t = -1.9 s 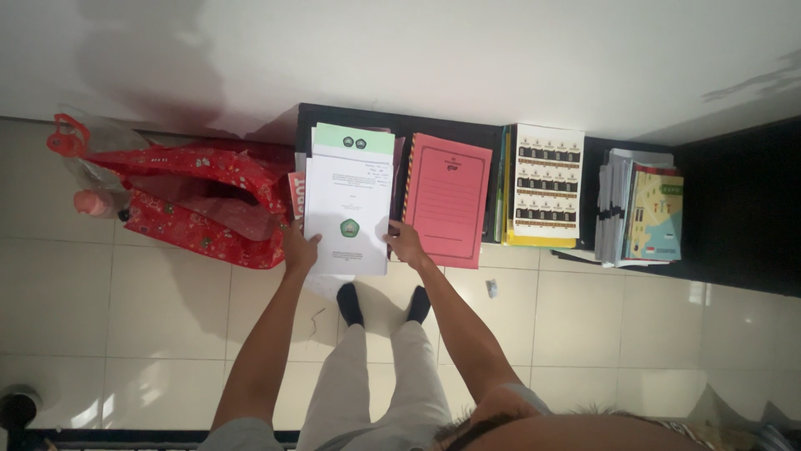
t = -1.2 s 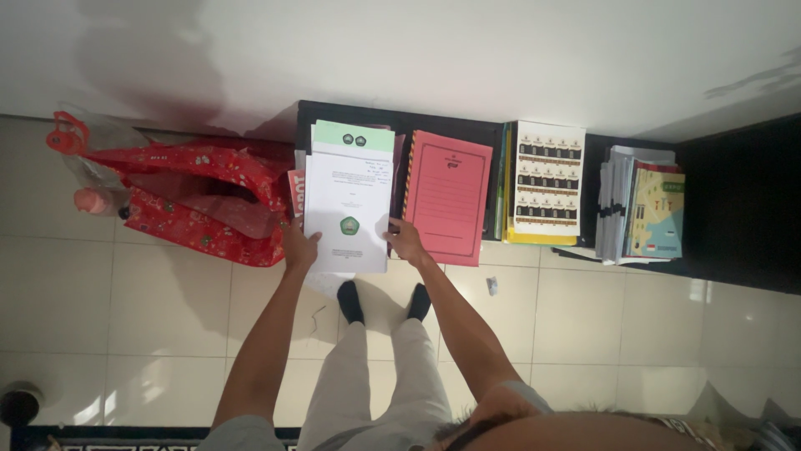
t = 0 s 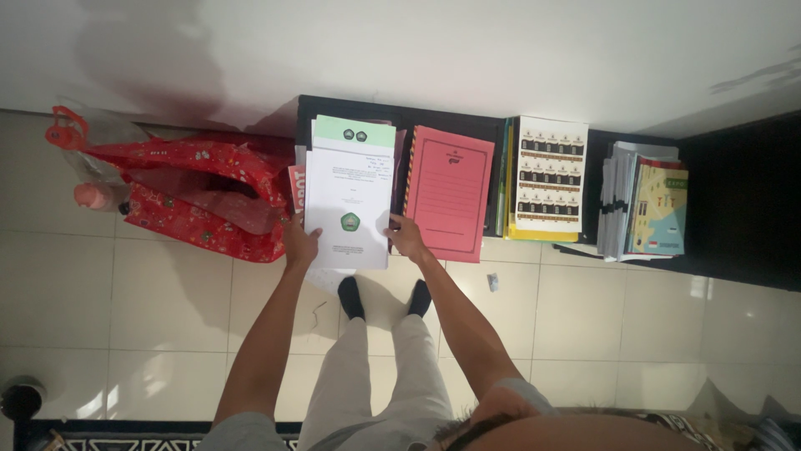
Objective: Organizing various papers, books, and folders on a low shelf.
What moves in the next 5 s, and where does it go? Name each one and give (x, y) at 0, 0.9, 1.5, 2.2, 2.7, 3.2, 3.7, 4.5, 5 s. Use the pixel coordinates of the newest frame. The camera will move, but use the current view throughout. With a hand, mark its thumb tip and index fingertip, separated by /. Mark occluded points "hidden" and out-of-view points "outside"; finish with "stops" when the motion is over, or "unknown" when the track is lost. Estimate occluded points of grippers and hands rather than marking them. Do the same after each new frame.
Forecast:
white document stack with green logo: (349, 209) (349, 226) (350, 227) (350, 227) (353, 228) (380, 223) (443, 196) (462, 188) (415, 190)
blank white paper sheet: hidden (354, 156) (354, 156) (354, 156) (354, 156) (328, 182) (345, 197) (347, 194) (346, 223)
left hand: (320, 229)/(305, 214) (320, 245)/(307, 232) (321, 246)/(307, 233) (322, 247)/(308, 233) (323, 247)/(301, 233) (318, 236)/(304, 227) (315, 239)/(305, 230) (318, 234)/(302, 227) (354, 200)/(347, 190)
right hand: (385, 230)/(383, 214) (380, 241)/(385, 231) (383, 242)/(383, 237) (382, 243)/(384, 236) (379, 248)/(390, 235) (410, 244)/(416, 231) (459, 226)/(470, 211) (470, 224)/(481, 208) (439, 220)/(450, 200)

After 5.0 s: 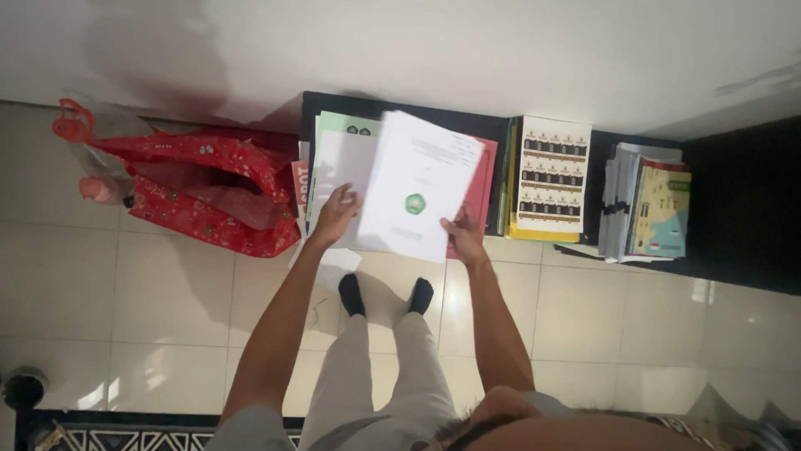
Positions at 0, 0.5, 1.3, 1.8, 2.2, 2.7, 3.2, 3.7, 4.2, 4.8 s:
white document stack with green logo: (419, 188) (375, 179) (371, 168) (358, 178) (358, 181) (372, 170) (407, 196) (435, 192) (460, 180) (448, 193)
left hand: (358, 196)/(350, 186) (344, 180)/(334, 165) (345, 184)/(324, 161) (332, 185)/(300, 166) (325, 182)/(304, 163) (339, 175)/(321, 157) (374, 203)/(351, 179) (399, 184)/(382, 165) (419, 177)/(404, 145) (452, 178)/(441, 162)
right hand: (442, 219)/(454, 199) (397, 198)/(417, 174) (387, 195)/(399, 171) (377, 186)/(382, 175) (371, 190)/(380, 179) (393, 188)/(402, 170) (427, 212)/(436, 193) (463, 210)/(477, 178) (488, 206)/(506, 171) (456, 212)/(475, 163)

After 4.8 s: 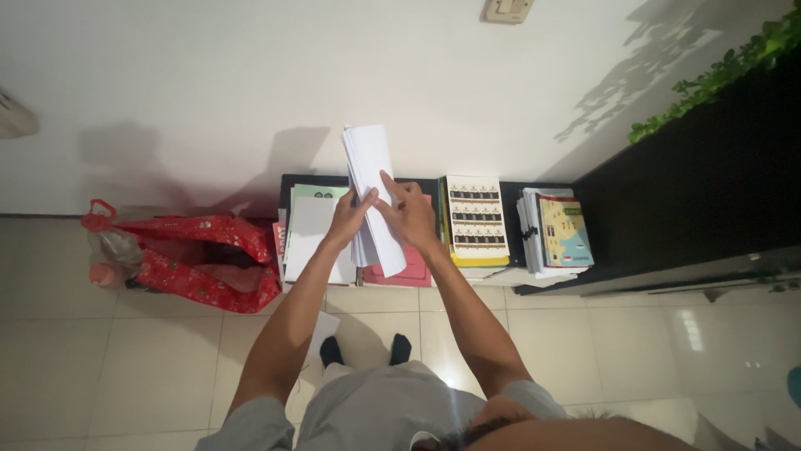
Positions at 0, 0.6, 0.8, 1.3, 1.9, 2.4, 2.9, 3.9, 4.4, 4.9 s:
white document stack with green logo: (373, 200) (371, 199) (371, 200) (377, 191) (376, 192) (377, 197) (376, 197) (380, 199) (391, 202) (396, 193)
left hand: (375, 191)/(372, 190) (373, 194)/(371, 189) (374, 194)/(370, 189) (349, 186)/(350, 189) (350, 187)/(354, 189) (362, 193)/(366, 196) (369, 200)/(367, 190) (362, 199)/(362, 190) (360, 189)/(372, 180) (367, 195)/(344, 162)
right hand: (374, 203)/(382, 174) (372, 216)/(387, 174) (372, 215)/(388, 175) (424, 189)/(413, 194) (420, 199)/(417, 198) (396, 201)/(399, 209) (397, 197)/(401, 206) (438, 183)/(411, 181) (425, 195)/(406, 194) (417, 202)/(430, 190)

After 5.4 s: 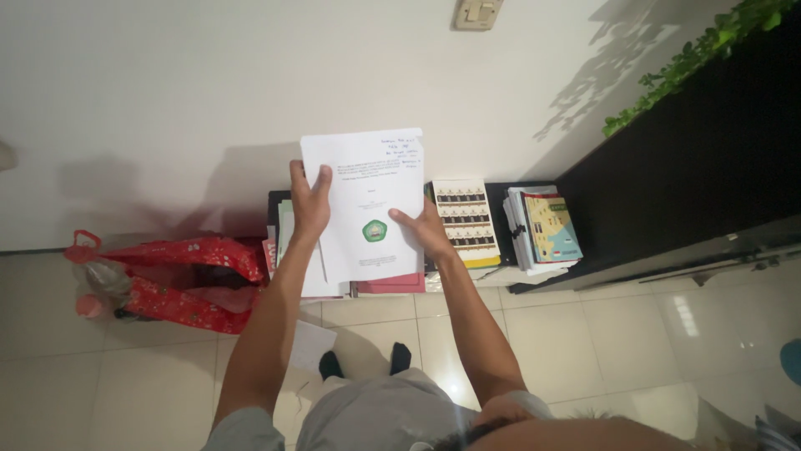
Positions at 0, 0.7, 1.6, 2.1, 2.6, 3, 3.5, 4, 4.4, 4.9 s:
white document stack with green logo: (369, 205) (369, 215) (369, 208) (359, 196) (322, 215) (311, 227) (318, 236) (328, 225) (377, 226) (443, 236)
left hand: (328, 167)/(319, 164) (332, 172)/(321, 172) (331, 172)/(322, 173) (317, 182)/(300, 175) (292, 223)/(279, 212) (285, 235)/(274, 224) (284, 246)/(277, 235) (295, 225)/(291, 220) (346, 224)/(341, 219) (414, 232)/(406, 229)
right hand: (390, 213)/(396, 194) (405, 182)/(404, 171) (429, 155)/(411, 155) (385, 199)/(388, 188) (344, 218)/(344, 213) (330, 228)/(332, 220) (332, 235)/(334, 230) (349, 226)/(354, 222) (400, 229)/(407, 218) (469, 241)/(473, 232)

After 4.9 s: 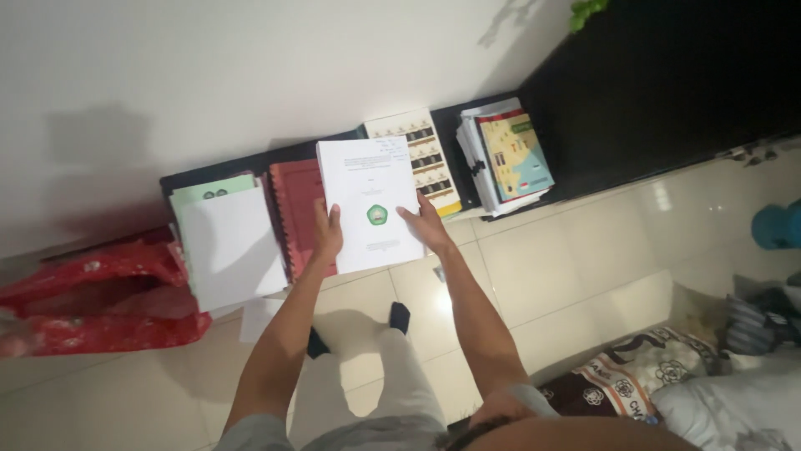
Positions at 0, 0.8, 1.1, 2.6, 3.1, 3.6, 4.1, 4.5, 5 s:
white document stack with green logo: (372, 203) (499, 164) (507, 174) (515, 299) (514, 299) (519, 297) (502, 287) (476, 268) (457, 231)
white cabinet door: hidden hidden hidden (501, 265) (501, 265) (472, 252) (467, 284) (456, 279) (451, 275)
left hand: (337, 205)/(329, 200) (474, 195)/(461, 180) (481, 202)/(469, 189) (503, 311)/(492, 303) (487, 288)/(480, 279) (471, 255)/(477, 243) (447, 316)/(454, 310) (433, 317)/(441, 310) (437, 311)/(451, 300)
right hand: (400, 206)/(406, 192) (525, 190)/(529, 177) (530, 199)/(534, 186) (525, 324)/(525, 318) (522, 324)/(524, 315) (525, 323)/(528, 315) (512, 312)/(514, 303) (483, 295)/(485, 284) (461, 238)/(464, 230)

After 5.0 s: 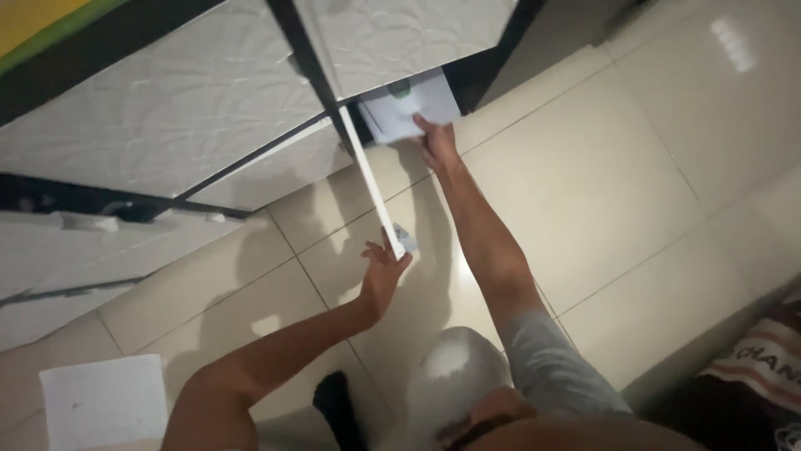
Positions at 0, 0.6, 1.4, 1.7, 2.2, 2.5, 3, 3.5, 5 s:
white document stack with green logo: (405, 103) (382, 104) hidden hidden hidden hidden hidden hidden hidden
white cabinet door: (372, 184) (373, 181) (402, 79) (405, 80) (367, 91) stops
left hand: (380, 266)/(404, 241) (388, 261)/(411, 241) (354, 190)/(364, 161) (221, 199)/(228, 174) outside outside outside outside unknown
right hand: (415, 116)/(420, 101) (392, 82)/(399, 79) (457, 56)/(472, 35) (445, 68)/(456, 51) outside outside outside outside unknown

